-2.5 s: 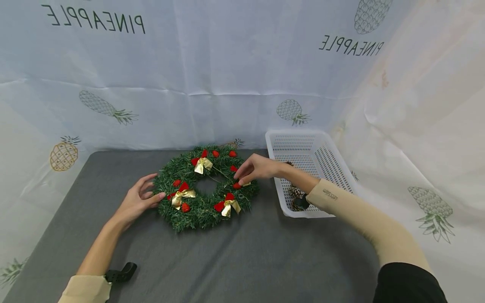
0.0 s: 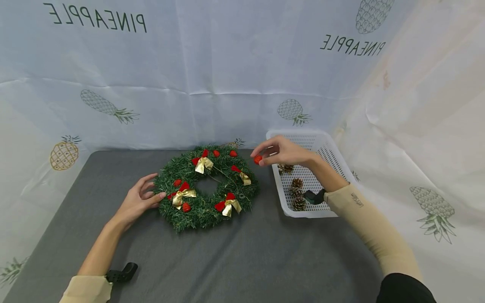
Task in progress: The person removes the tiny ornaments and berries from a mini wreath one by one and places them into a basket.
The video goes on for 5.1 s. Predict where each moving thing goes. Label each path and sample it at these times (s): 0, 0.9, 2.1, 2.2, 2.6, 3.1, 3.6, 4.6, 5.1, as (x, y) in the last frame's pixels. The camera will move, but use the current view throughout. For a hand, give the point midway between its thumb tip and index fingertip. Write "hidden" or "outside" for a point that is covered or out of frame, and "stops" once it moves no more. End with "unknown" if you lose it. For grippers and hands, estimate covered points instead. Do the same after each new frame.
small red berry ornament: (258, 159) (281, 157) (291, 170) (290, 171) (290, 206) stops
right hand: (256, 162) (280, 161) (293, 173) (292, 174) (289, 176) (285, 173) (283, 162) (259, 154) (238, 156)

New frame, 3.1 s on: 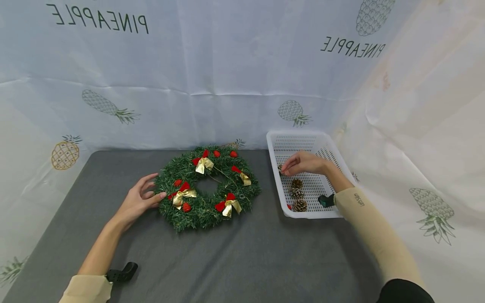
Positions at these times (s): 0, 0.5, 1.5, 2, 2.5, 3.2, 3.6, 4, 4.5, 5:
right hand: (285, 174) (283, 163) (259, 155) (239, 156) (214, 169) (192, 189) (184, 202) (181, 209) (180, 211) (182, 207)

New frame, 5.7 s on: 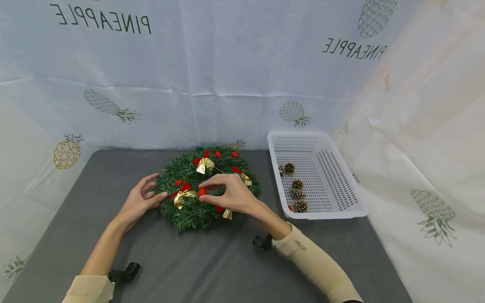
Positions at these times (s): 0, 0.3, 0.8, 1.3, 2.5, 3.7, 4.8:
small red berry ornament: (202, 193) (214, 185) (245, 172) (276, 162) (301, 157) (287, 170) (287, 197)
right hand: (198, 196) (211, 188) (242, 176) (274, 166) (302, 160) (288, 172) (283, 159)

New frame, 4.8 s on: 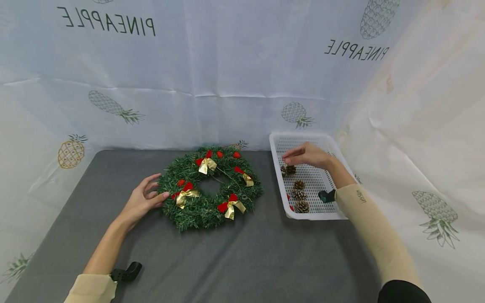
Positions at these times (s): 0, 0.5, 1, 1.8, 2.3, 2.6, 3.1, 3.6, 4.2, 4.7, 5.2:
right hand: (285, 160) (273, 151) (247, 148) (206, 155) (184, 167) (178, 174) (178, 180) (177, 184) (178, 187) stops

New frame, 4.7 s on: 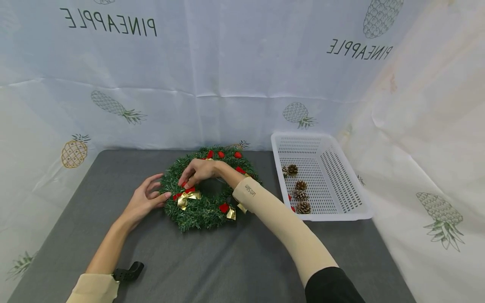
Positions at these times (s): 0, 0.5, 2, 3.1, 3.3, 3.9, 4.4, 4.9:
small red berry ornament: (184, 183) (186, 181) (223, 150) (280, 142) (288, 145) (301, 149) (304, 153) (303, 158)
right hand: (180, 188) (182, 187) (220, 152) (280, 144) (288, 146) (301, 150) (305, 154) (304, 159)

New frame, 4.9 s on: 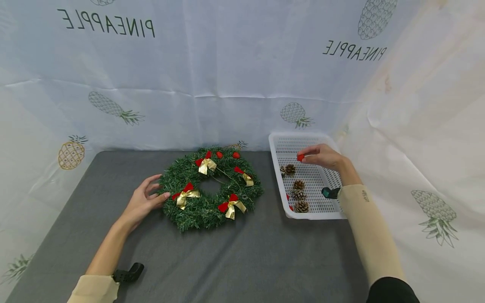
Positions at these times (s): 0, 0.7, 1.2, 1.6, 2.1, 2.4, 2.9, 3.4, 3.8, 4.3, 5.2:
small red berry ornament: (301, 157) (299, 160) (297, 179) (297, 179) (297, 179) (297, 179) (297, 179) hidden hidden hidden hidden
right hand: (302, 159) (301, 162) (300, 162) (298, 159) (295, 152) (290, 147) (276, 143) (260, 144) (251, 145) (239, 149) (235, 156)

